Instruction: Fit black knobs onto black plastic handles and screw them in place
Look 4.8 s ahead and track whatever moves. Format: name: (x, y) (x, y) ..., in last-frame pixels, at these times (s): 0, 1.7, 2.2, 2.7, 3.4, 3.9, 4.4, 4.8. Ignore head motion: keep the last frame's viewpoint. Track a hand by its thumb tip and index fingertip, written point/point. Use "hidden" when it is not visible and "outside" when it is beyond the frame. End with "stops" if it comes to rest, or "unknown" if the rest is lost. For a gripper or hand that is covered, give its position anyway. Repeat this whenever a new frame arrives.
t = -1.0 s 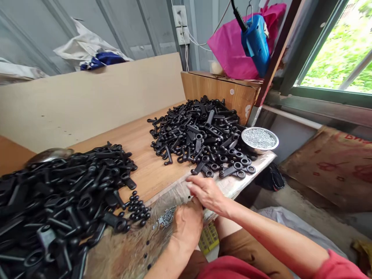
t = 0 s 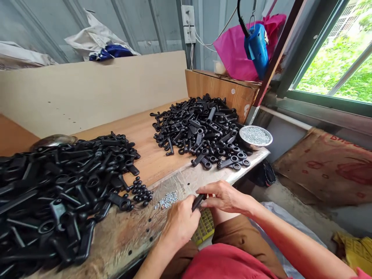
black plastic crank handle: (198, 202) (197, 158) stops
black plastic crank handle: hidden hidden hidden (64, 199) (62, 217) (170, 201) (174, 210) (173, 213)
small black round knob: hidden hidden hidden hidden (131, 211) (188, 213) (199, 201) (188, 214)

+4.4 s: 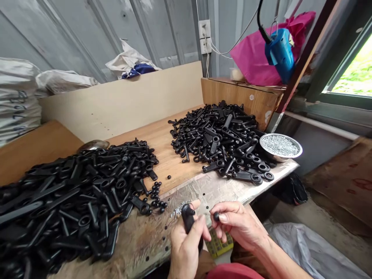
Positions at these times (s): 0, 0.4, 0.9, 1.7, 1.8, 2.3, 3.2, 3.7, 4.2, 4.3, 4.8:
black plastic crank handle: (191, 222) (189, 226) (184, 232) (197, 226) (197, 226) (200, 227) (215, 202) (214, 203) (212, 204) (217, 187) hidden
small black round knob: (216, 217) (204, 229) (198, 239) (207, 219) (207, 221) (209, 220) hidden hidden hidden hidden hidden
left hand: (201, 215)/(199, 203) (202, 220)/(201, 210) (197, 234)/(197, 209) (197, 225)/(198, 205) (197, 224)/(197, 204) (194, 226)/(194, 205) (201, 207)/(207, 193) (215, 208)/(216, 213) (207, 208)/(211, 199) (206, 208)/(200, 185) (122, 240)/(119, 225)
right hand: (219, 217)/(212, 214) (199, 242)/(198, 238) (194, 251)/(189, 249) (208, 219)/(203, 218) (208, 218)/(202, 219) (210, 218)/(206, 221) (221, 183)/(221, 192) (201, 186)/(206, 196) (215, 206)/(208, 202) (225, 186)/(220, 184) (219, 166)/(220, 166)

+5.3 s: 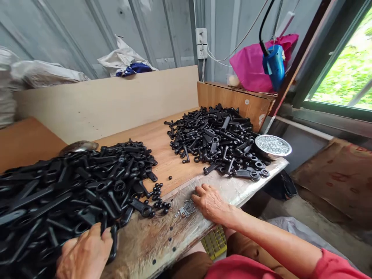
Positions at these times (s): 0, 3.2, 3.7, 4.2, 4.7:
black plastic crank handle: hidden hidden (206, 212) (213, 205) hidden
right hand: (198, 203)/(197, 203) (223, 196)/(211, 199) (225, 198)/(215, 204) (220, 192)/(215, 205) unknown

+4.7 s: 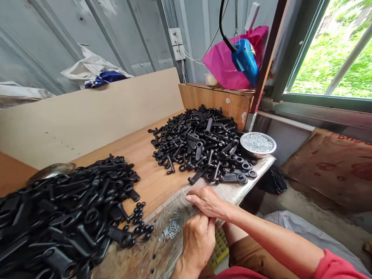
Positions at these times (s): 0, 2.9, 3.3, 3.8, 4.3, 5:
black plastic crank handle: (119, 236) (119, 236) (117, 236) (115, 235) (108, 224) (171, 238)
small black round knob: hidden hidden hidden (162, 222) (198, 226) (198, 243)

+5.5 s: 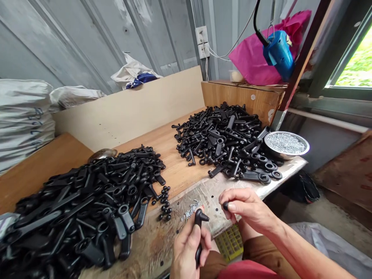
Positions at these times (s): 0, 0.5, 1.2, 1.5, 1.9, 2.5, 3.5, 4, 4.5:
black plastic crank handle: (198, 235) (206, 220) (212, 222) (216, 210) (226, 203) hidden (220, 139) hidden hidden
small black round knob: (226, 205) (218, 212) (220, 216) (222, 206) hidden hidden hidden hidden hidden
left hand: (199, 223)/(206, 214) (203, 223)/(201, 204) (210, 231)/(205, 207) (215, 215)/(212, 195) (226, 205)/(224, 197) (223, 208)/(228, 213) (224, 140)/(215, 129) unknown
right hand: (226, 210)/(221, 212) (220, 208)/(214, 212) (222, 208)/(221, 219) (218, 197)/(224, 212) (215, 180)/(211, 182) (208, 185)/(215, 196) (274, 201)/(266, 199) (223, 211)/(220, 208) (182, 197)/(178, 197)

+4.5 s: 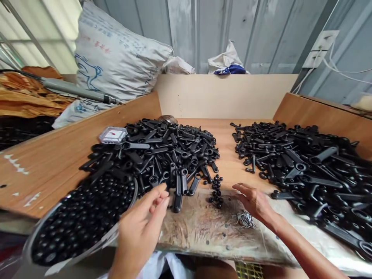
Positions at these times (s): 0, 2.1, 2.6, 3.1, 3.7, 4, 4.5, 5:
black plastic crank handle: hidden (249, 225) (282, 237) (284, 260) (286, 248) (290, 255) (295, 252) (297, 253)
small black round knob: hidden hidden (326, 241) (328, 258) outside outside (345, 269) (341, 263)
left hand: (160, 205)/(157, 196) (247, 216)/(254, 213) (287, 230)/(287, 228) (296, 255)/(293, 243) (307, 246)/(304, 239) (290, 258)/(291, 232) (298, 253)/(297, 231) (296, 248)/(290, 227)

